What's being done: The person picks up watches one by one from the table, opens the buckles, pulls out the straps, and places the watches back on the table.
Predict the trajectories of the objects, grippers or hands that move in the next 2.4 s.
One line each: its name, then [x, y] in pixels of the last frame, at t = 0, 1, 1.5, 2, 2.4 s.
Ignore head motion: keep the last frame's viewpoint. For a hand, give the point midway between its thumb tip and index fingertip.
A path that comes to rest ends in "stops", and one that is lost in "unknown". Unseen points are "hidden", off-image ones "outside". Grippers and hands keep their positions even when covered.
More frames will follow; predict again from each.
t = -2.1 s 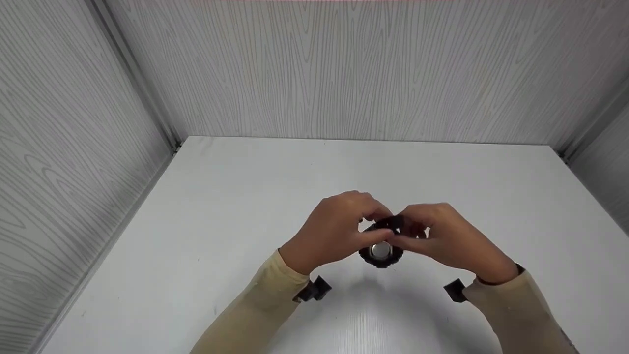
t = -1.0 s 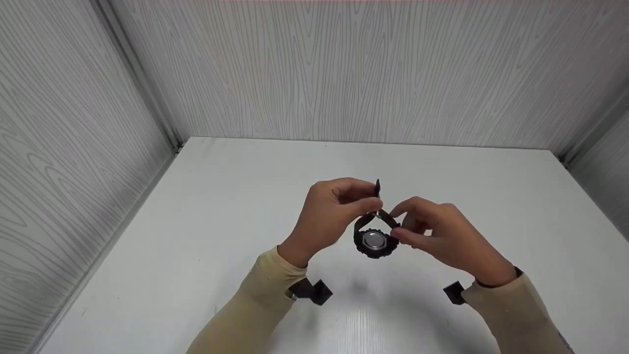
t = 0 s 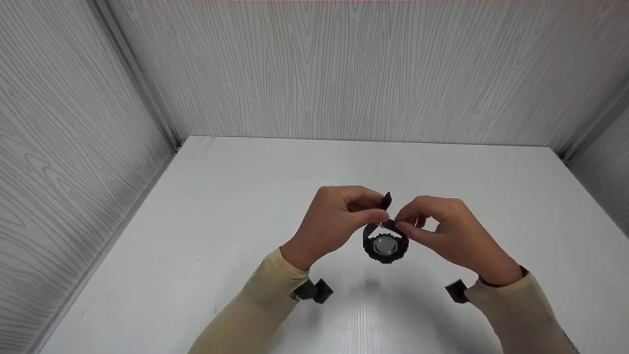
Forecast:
right hand: [394, 223] [384, 218] [378, 217] stops

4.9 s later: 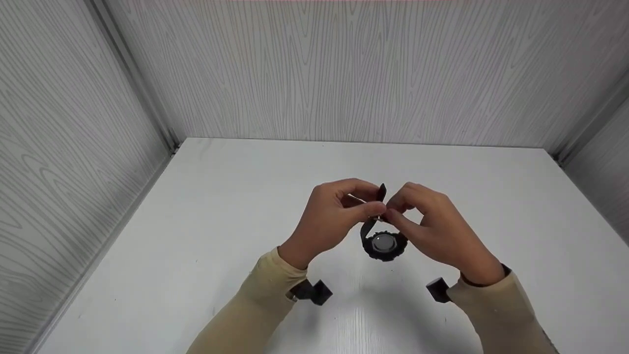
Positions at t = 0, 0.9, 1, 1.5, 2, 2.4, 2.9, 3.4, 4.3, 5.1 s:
black wristwatch: [383, 238] [382, 242] [381, 241] [379, 231] [380, 222] [384, 227] [381, 226] [376, 221] [378, 223] [376, 231]
left hand: [382, 196] [383, 201] [383, 201] [381, 192] [376, 208] [378, 209] [377, 209] [377, 211] [379, 210] [378, 217]

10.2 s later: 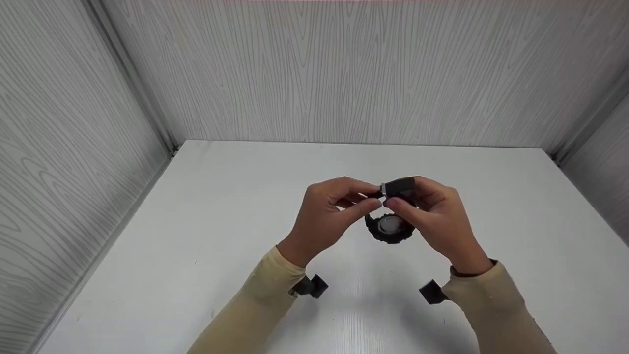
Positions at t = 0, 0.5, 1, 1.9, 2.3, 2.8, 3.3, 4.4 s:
black wristwatch: [389, 218] [387, 221] [393, 218] [392, 219] [395, 221] [383, 223] [378, 231] [373, 226]
left hand: [376, 196] [380, 204] [378, 203] [382, 200] [383, 203] [381, 201] [380, 201] [361, 189]
right hand: [384, 195] [383, 196] [396, 189] [392, 190] [393, 191] [386, 196] [382, 199] [393, 195]

